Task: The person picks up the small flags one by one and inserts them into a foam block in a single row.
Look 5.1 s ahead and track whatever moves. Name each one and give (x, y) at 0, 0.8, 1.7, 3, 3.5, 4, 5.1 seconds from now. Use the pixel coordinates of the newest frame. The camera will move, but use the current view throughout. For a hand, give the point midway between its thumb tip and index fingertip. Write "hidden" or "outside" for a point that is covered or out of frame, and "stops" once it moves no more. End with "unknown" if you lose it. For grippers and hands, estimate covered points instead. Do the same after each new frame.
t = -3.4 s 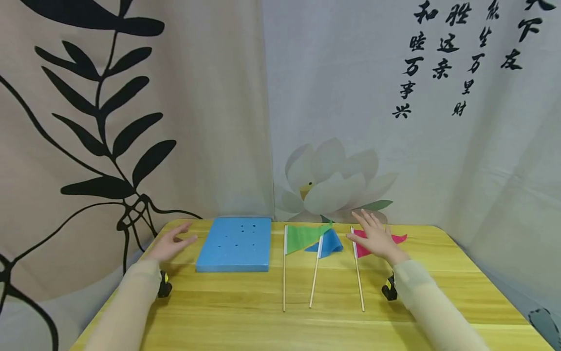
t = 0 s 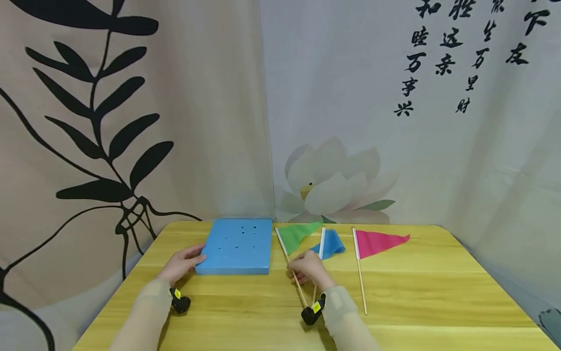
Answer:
small green flag: (291, 239) (291, 237) (300, 200) (285, 175) (280, 175) (266, 181) (257, 184)
right hand: (282, 268) (283, 259) (286, 229) (263, 204) (251, 204) (237, 209) (225, 216)

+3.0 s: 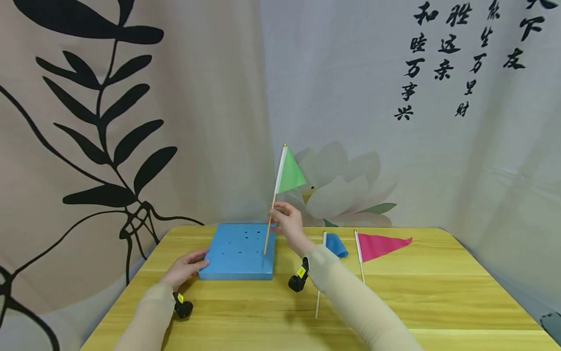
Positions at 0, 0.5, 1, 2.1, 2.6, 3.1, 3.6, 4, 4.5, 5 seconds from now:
small green flag: (288, 178) (282, 178) (269, 184) (259, 188) (244, 193) (247, 211) stops
right hand: (266, 207) (254, 207) (240, 213) (229, 219) (221, 227) (222, 228) (239, 232) (282, 236) (315, 263) (316, 276)

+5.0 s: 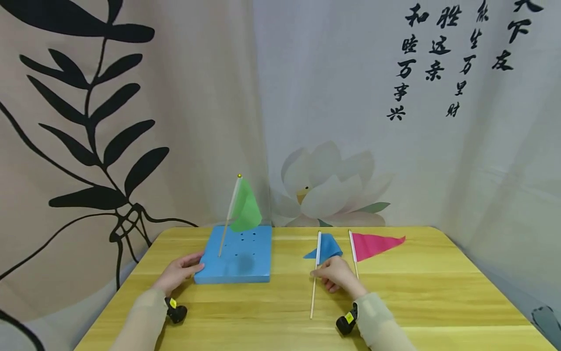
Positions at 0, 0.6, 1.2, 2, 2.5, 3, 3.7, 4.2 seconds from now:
small blue flag: (326, 249) (328, 249) (318, 249) (315, 246) (308, 238) (310, 218) (324, 194) (311, 187)
right hand: (310, 276) (312, 278) (316, 277) (310, 266) (309, 261) (308, 253) (299, 228) (278, 218)

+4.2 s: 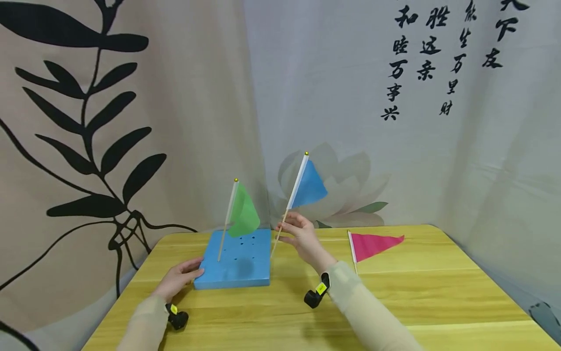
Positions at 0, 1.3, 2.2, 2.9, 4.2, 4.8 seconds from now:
small blue flag: (307, 189) (270, 198) (262, 197) (265, 202) stops
right hand: (276, 220) (241, 224) (234, 227) (235, 233) (343, 257) (352, 274)

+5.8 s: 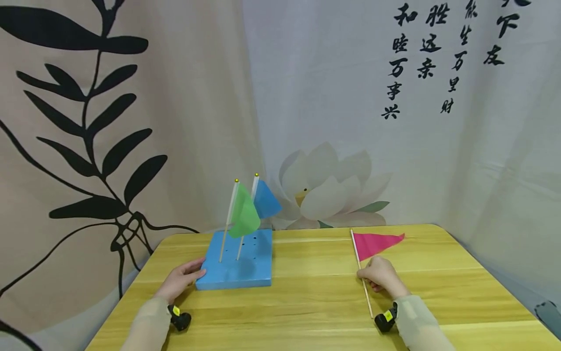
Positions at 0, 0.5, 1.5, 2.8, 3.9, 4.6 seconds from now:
small pink flag: (367, 246) (362, 240) (360, 237) (349, 201) (337, 192) (323, 188)
right hand: (360, 276) (359, 266) (356, 264) (337, 233) (311, 222) (286, 219)

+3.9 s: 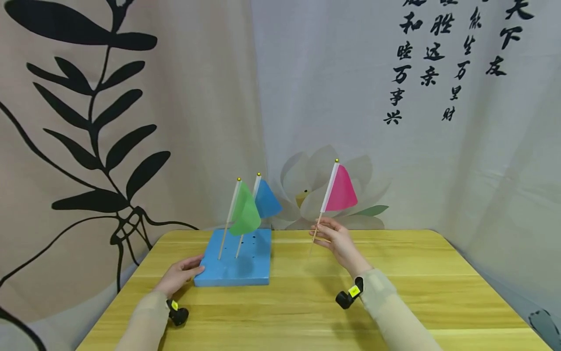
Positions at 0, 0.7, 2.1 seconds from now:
small pink flag: (337, 194) (324, 190) (282, 200)
right hand: (310, 223) (286, 220) (254, 227)

